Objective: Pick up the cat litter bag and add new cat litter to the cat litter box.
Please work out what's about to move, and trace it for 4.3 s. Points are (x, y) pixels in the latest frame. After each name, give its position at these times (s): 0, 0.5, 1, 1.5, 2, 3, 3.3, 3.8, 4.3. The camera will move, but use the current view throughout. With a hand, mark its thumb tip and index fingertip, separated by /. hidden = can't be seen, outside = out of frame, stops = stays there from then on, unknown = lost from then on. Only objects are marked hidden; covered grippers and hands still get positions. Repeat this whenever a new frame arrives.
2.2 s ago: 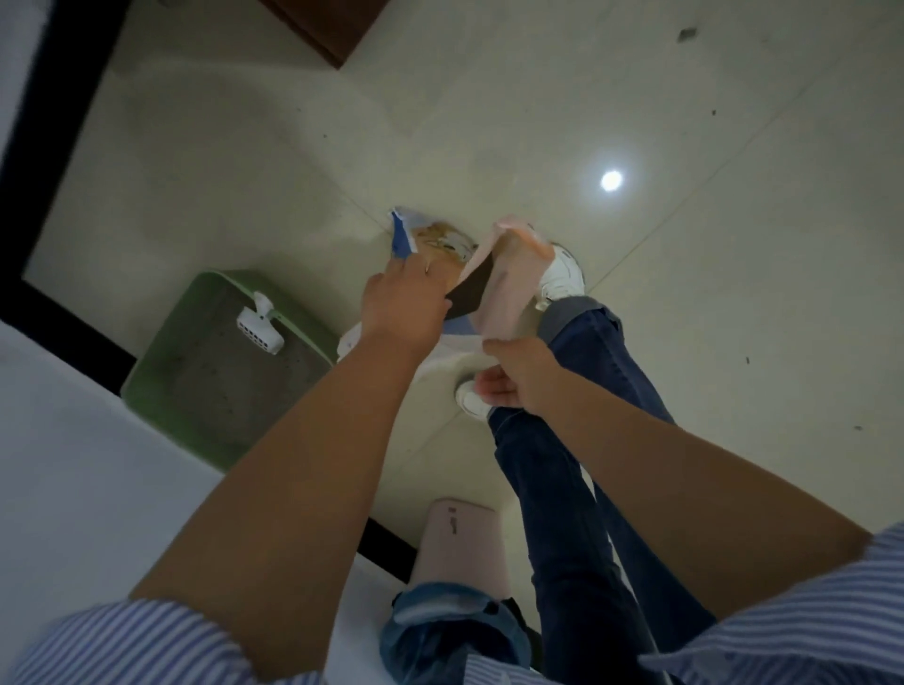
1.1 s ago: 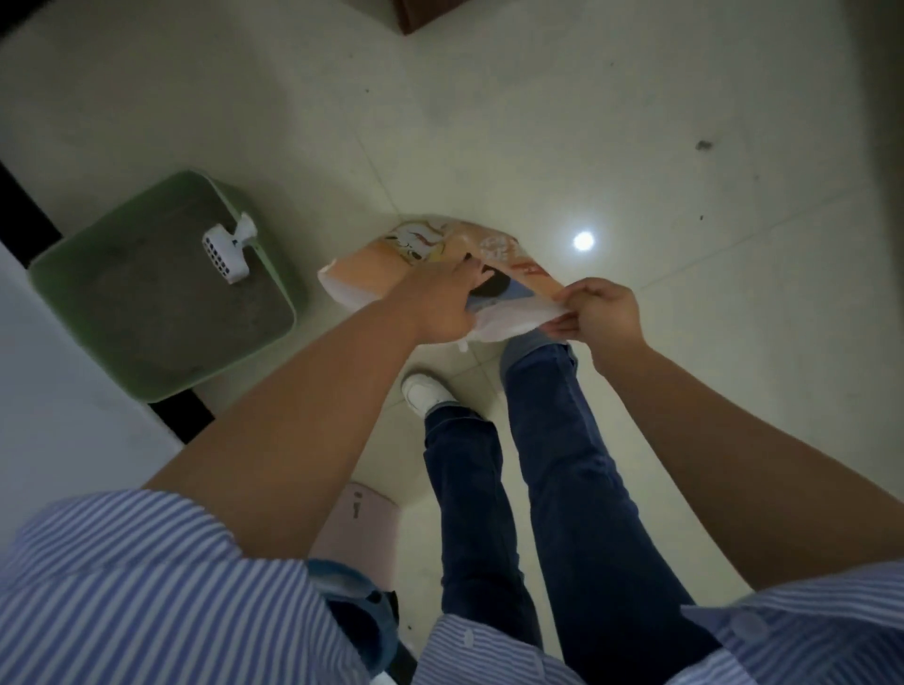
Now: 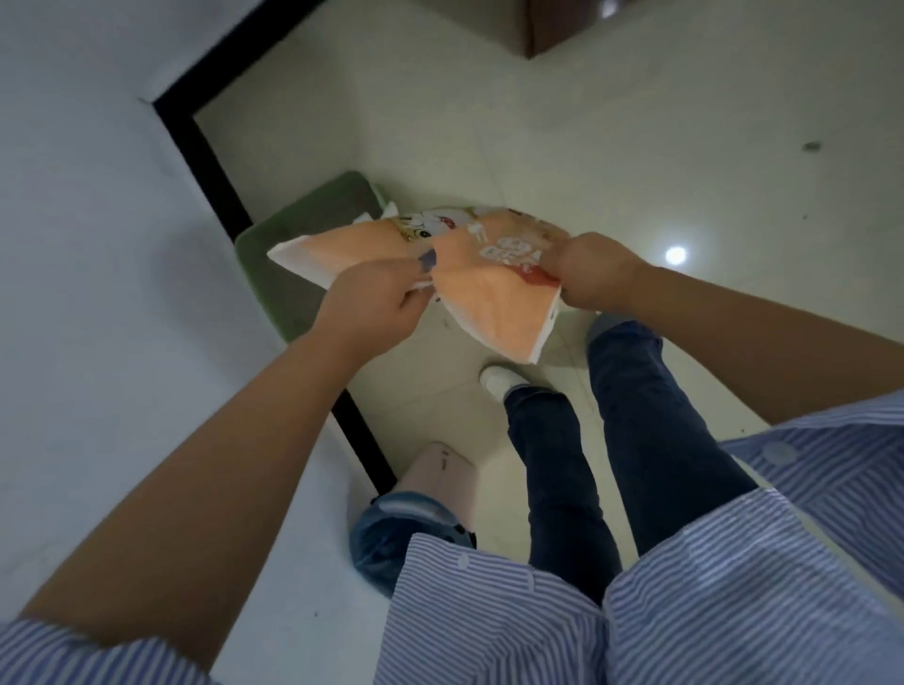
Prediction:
orange and white cat litter bag: (459, 268) (377, 281) (378, 327) (309, 374) (289, 322) (287, 275) (301, 311) (291, 311) (320, 279)
left hand: (439, 275)/(420, 268) (408, 315)/(412, 305) (382, 317)/(372, 376) (292, 429)/(283, 387) (289, 354)/(307, 345) (304, 288)/(334, 281) (310, 350)/(321, 343) (262, 321)/(296, 323) (302, 296)/(316, 284)
right hand: (551, 270)/(537, 264) (485, 300)/(489, 295) (489, 366)/(491, 307) (391, 356)/(401, 350) (377, 347)/(399, 355) (372, 294)/(410, 299) (429, 306)/(431, 264) (445, 294)/(448, 286) (434, 266)/(446, 258)

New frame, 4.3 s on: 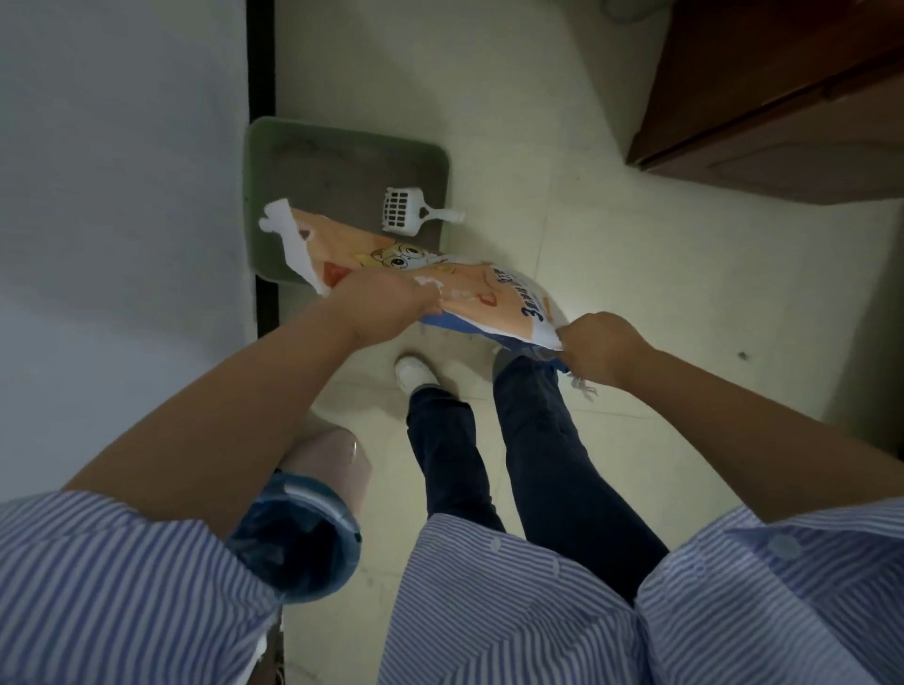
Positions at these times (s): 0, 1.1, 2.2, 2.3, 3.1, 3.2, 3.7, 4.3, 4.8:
orange and white cat litter bag: (438, 285) (447, 305) (442, 296) (445, 296) (483, 318) (487, 323) (494, 320) (491, 289) (476, 280)
left hand: (422, 297)/(429, 286) (386, 298)/(407, 287) (387, 285)/(409, 273) (387, 279)/(411, 266) (424, 301)/(449, 291) (426, 304)/(450, 294) (438, 295)/(457, 283) (443, 272)/(451, 256) (416, 255)/(424, 244)
right hand: (563, 346)/(562, 337) (533, 359)/(538, 358) (521, 363)/(526, 360) (518, 361)/(524, 361) (553, 389)/(559, 389) (555, 394)/(561, 393) (556, 397)/(562, 400) (549, 369)/(556, 375) (533, 354)/(536, 364)

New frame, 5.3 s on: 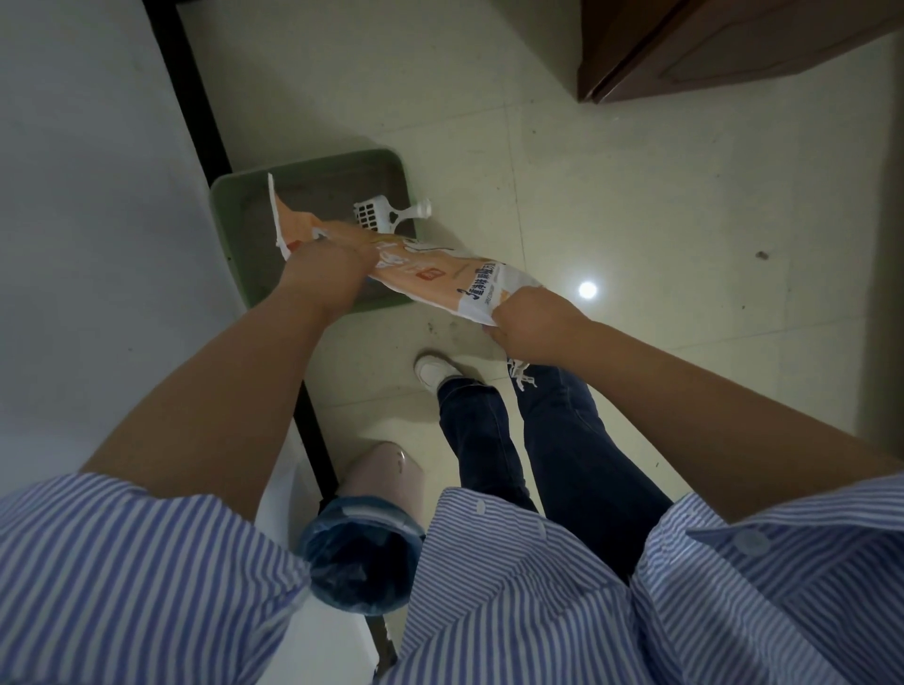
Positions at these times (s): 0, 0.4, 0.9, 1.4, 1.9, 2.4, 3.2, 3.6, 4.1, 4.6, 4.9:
orange and white cat litter bag: (412, 266) (388, 278) (409, 303) (456, 315) (469, 300) (463, 262) (438, 262) (428, 258) (448, 255) (497, 268) (511, 255)
left hand: (354, 268)/(359, 252) (327, 283)/(332, 268) (345, 307)/(358, 290) (395, 313)/(413, 298) (441, 312)/(459, 301) (469, 278)/(475, 263) (369, 285)/(370, 279) (367, 276)/(363, 278) (431, 286)/(438, 281) (439, 305)/(439, 293) (466, 297)/(458, 285)
right hand: (488, 318)/(497, 331) (469, 323)/(475, 330) (490, 347)/(499, 355) (538, 361)/(552, 364) (576, 351)/(576, 341) (560, 284)/(563, 278) (523, 280)/(507, 268) (510, 267)/(510, 250) (488, 257)/(479, 259) (549, 272)/(538, 275) (573, 254)/(571, 253)

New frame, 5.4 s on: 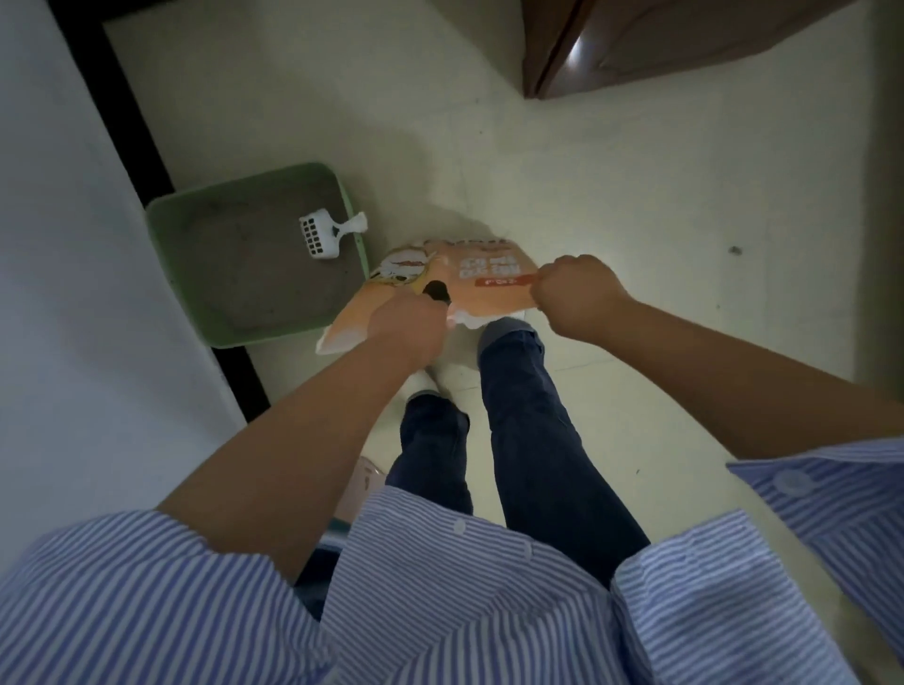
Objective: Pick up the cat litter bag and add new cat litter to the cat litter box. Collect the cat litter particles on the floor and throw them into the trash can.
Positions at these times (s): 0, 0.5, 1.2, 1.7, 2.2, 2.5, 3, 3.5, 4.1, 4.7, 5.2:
orange and white cat litter bag: (449, 280) (489, 327) (602, 507) outside outside outside outside outside outside outside hidden
left hand: (431, 313)/(428, 298) (469, 410)/(465, 391) outside outside outside outside outside outside outside outside outside
right hand: (549, 300)/(543, 297) (564, 448)/(557, 435) outside outside outside outside outside outside outside outside outside

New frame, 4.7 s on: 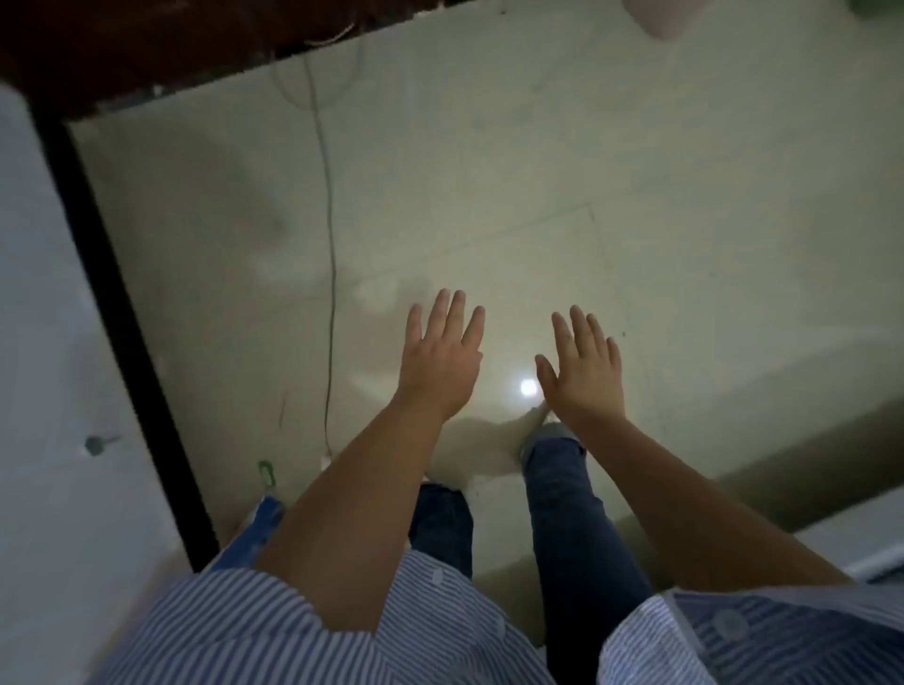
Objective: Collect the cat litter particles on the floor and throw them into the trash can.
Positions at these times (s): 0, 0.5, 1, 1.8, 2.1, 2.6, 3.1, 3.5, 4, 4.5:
left hand: (480, 344)/(477, 294) (892, 165)/(895, 123) outside outside outside outside outside outside outside outside
right hand: (538, 350)/(558, 308) outside outside outside outside outside outside outside outside outside

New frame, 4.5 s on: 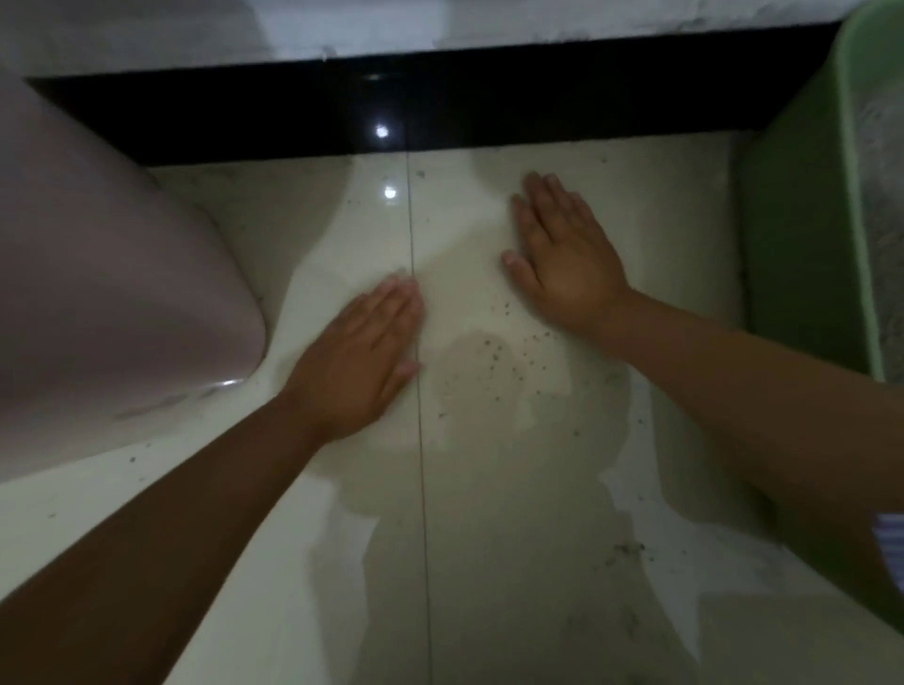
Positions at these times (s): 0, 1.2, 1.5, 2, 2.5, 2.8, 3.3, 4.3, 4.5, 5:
loose cat litter particles: (511, 356) (581, 391) (500, 391) (479, 426) (488, 425) (519, 449) (479, 424) (493, 417) (484, 426) (498, 439)
left hand: (425, 338)/(406, 295) (554, 468)/(539, 371) (404, 465)/(362, 400) (300, 499)/(244, 434) (503, 556)/(466, 426) (537, 466)/(507, 368) (426, 471)/(380, 385) (510, 420)/(459, 339) (452, 409)/(410, 382) (396, 436)/(371, 404)
right hand: (507, 251)/(515, 185) (618, 426)/(660, 353) (478, 469)/(512, 418) (496, 419)/(535, 324) (552, 489)/(567, 415) (638, 552)/(682, 478) (476, 446)/(509, 379) (577, 471)/(595, 418) (514, 449)/(531, 398) (452, 464)/(457, 444)

